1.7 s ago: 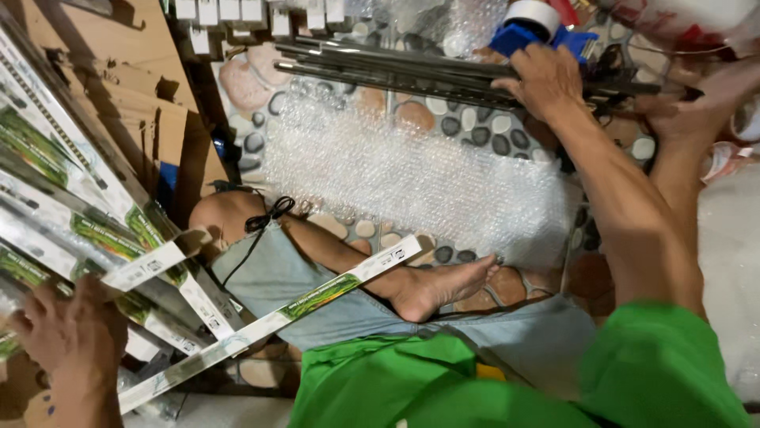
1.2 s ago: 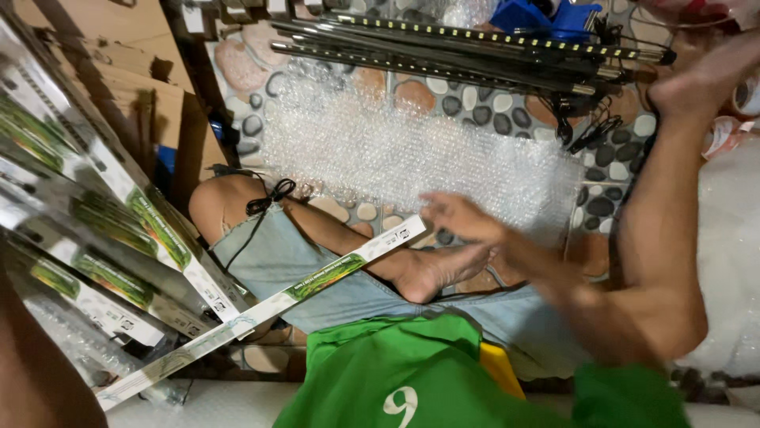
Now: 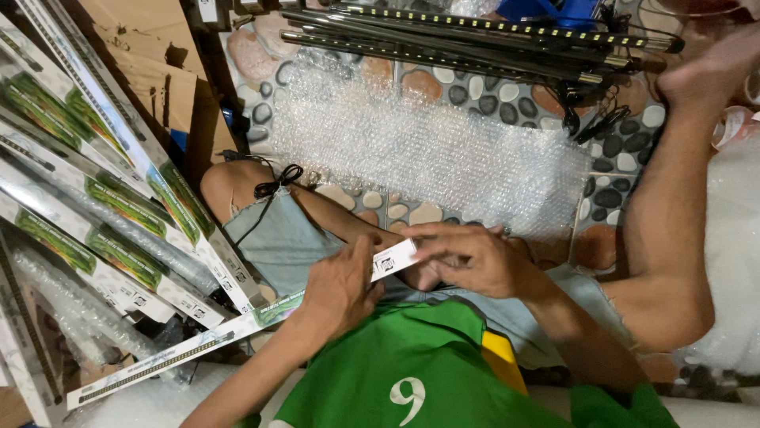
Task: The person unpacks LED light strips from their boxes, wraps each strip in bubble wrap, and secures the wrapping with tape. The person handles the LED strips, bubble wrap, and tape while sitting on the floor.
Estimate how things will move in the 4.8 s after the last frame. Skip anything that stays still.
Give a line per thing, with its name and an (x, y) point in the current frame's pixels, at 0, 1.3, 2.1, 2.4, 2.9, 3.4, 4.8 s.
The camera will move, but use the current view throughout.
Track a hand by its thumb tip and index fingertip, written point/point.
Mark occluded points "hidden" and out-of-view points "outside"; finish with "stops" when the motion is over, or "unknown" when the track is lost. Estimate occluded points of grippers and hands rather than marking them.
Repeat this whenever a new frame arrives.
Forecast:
long white and green product box: (247, 323) (249, 329) (246, 328) (246, 327) (217, 308) (61, 224) hidden
black LED light strip: hidden hidden (435, 246) (505, 227) (563, 236) (438, 239) (340, 57)
bubble wrap sheet: (427, 155) (427, 155) (427, 155) (427, 155) (427, 155) (427, 155) (417, 143)
left hand: (384, 295)/(374, 267) (353, 304)/(363, 282) (363, 310)/(355, 279) (367, 302)/(365, 277) (379, 275)/(380, 271) (180, 260)/(217, 232) (373, 190)/(366, 144)
right hand: (430, 278)/(412, 260) (415, 267)/(416, 253) (474, 252)/(465, 250) (669, 185)/(645, 185) (444, 293)/(454, 251) (569, 248)/(585, 238) (533, 182)/(562, 187)

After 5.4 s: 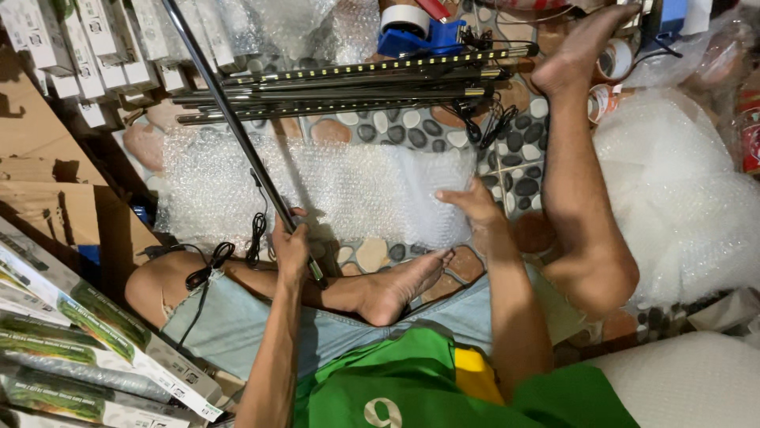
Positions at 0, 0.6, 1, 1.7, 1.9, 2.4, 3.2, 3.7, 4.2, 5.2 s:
black LED light strip: (237, 131) (235, 134) (367, 266) (336, 207) (360, 197) (369, 204) (364, 201) (364, 203) (363, 206) (365, 189)
bubble wrap sheet: (318, 190) (325, 203) (325, 203) (325, 203) (325, 203) (325, 203) (325, 203) (370, 188) (361, 191) (366, 162)
left hand: (307, 237)/(307, 219) (302, 233)/(302, 217) (210, 314)/(235, 309) (170, 223)/(175, 196) (197, 220)/(200, 201) (231, 215)/(235, 200) (363, 217)/(363, 200) (363, 207)/(354, 200) (356, 203)/(355, 204) (378, 190)/(359, 184)
right hand: (442, 201)/(451, 184) (467, 186)/(496, 166) (463, 186)/(471, 161) (399, 214)/(401, 202) (423, 206)/(428, 194) (431, 210)/(442, 198) (438, 233)/(436, 216) (442, 196)/(444, 197) (455, 215)/(469, 200) (412, 216)/(419, 186)

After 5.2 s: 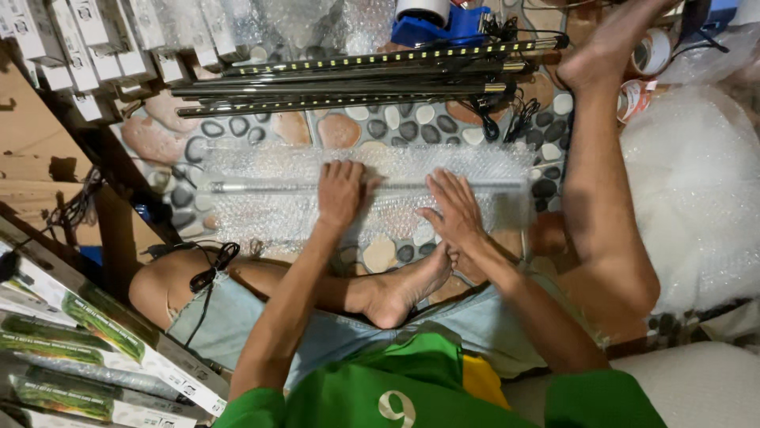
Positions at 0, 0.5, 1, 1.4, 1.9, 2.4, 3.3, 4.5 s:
black LED light strip: (370, 185) (323, 189) (295, 105) (331, 124) (285, 172) (316, 186) (348, 191) (321, 191)
bubble wrap sheet: (370, 178) (324, 185) (297, 95) (335, 116) (282, 175) (309, 197) (341, 204) (311, 202)
blue tape dispenser: (437, 24) (437, 24) (437, 24) (444, 10) (388, 142) (366, 177) stops
left hand: (384, 187)/(364, 180) (325, 190)/(323, 180) (320, 177)/(304, 188) (344, 186)/(331, 199) (315, 202)/(306, 217) (341, 227)/(327, 236) (359, 283)/(348, 277) (348, 226)/(339, 228)
right hand: (419, 216)/(429, 184) (439, 163)/(440, 148) (558, 39)/(551, 37) (473, 44)/outside (394, 190)/(425, 162) (405, 193)/(408, 187) (384, 146)/(394, 131) (375, 189)/(386, 169)

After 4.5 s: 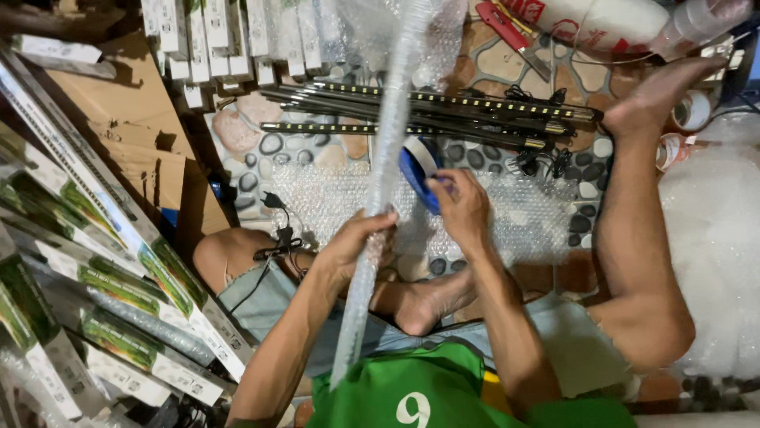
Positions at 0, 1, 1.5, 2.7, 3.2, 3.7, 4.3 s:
black LED light strip: (381, 190) (357, 170) (318, 173) (329, 181) (107, 176) hidden hidden
bubble wrap sheet: (381, 190) (357, 170) (318, 173) (329, 181) (107, 176) hidden hidden
blue tape dispenser: (422, 172) (422, 172) (422, 172) (422, 172) (422, 172) (428, 171) (495, 15)
left hand: (400, 224)/(390, 226) (377, 155)/(372, 160) (329, 118)/(323, 154) (299, 168)/(349, 185) (158, 225)/(164, 250) unknown
right hand: (425, 198)/(437, 183) (357, 224)/(364, 214) (448, 205)/(453, 198) (366, 305)/(349, 337) (327, 391)/(318, 364) (430, 209)/(452, 185) (481, 57)/(520, 30)

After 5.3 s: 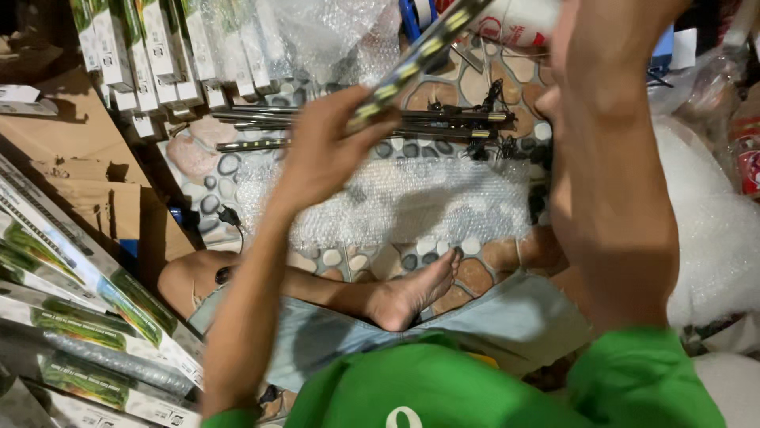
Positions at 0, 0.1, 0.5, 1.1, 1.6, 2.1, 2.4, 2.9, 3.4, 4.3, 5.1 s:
black LED light strip: (422, 53) (390, 95) (412, 220) (397, 221) (385, 224) (390, 223) (392, 222) (393, 225) (384, 220) (356, 206) (361, 162)
bubble wrap sheet: (382, 202) (382, 202) (382, 202) (382, 202) (382, 202) (382, 202) (393, 203) (397, 199) (390, 199) (370, 185) (362, 128)
left hand: (397, 138)/(406, 122) (326, 189)/(333, 178) (245, 227)/(242, 230) (257, 216)/(252, 209) (378, 232)/(373, 220) (390, 262)/(373, 226) (383, 232)/(373, 225) (381, 220)/(373, 224) (394, 219)/(369, 214) (356, 225)/(345, 221) (371, 185)/(361, 179)

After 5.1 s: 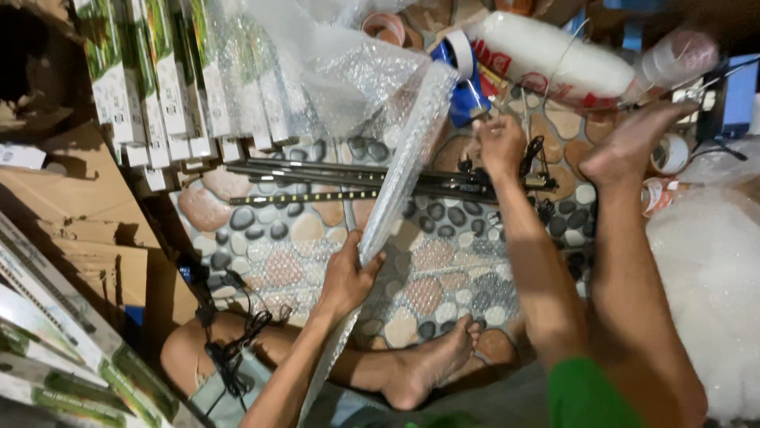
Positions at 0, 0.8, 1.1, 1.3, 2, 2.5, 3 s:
black LED light strip: (375, 238) (363, 238) (374, 239) (376, 227) (351, 219) (321, 187) (320, 180)
bubble wrap sheet: (375, 238) (360, 236) (365, 235) (367, 225) (341, 221) (308, 191) (308, 184)
left hand: (385, 266)/(374, 255) (378, 274)/(379, 261) (397, 259)/(390, 246) (395, 245)/(386, 236) (373, 238)/(369, 242) (343, 183)/(335, 183) (344, 176)/(337, 171)
right hand: (483, 127)/(489, 131) (468, 104)/(480, 97) (473, 115)/(476, 114) (485, 141)/(489, 143) (427, 136)/(430, 134) (480, 111)/(480, 109) (466, 106)/(465, 107)

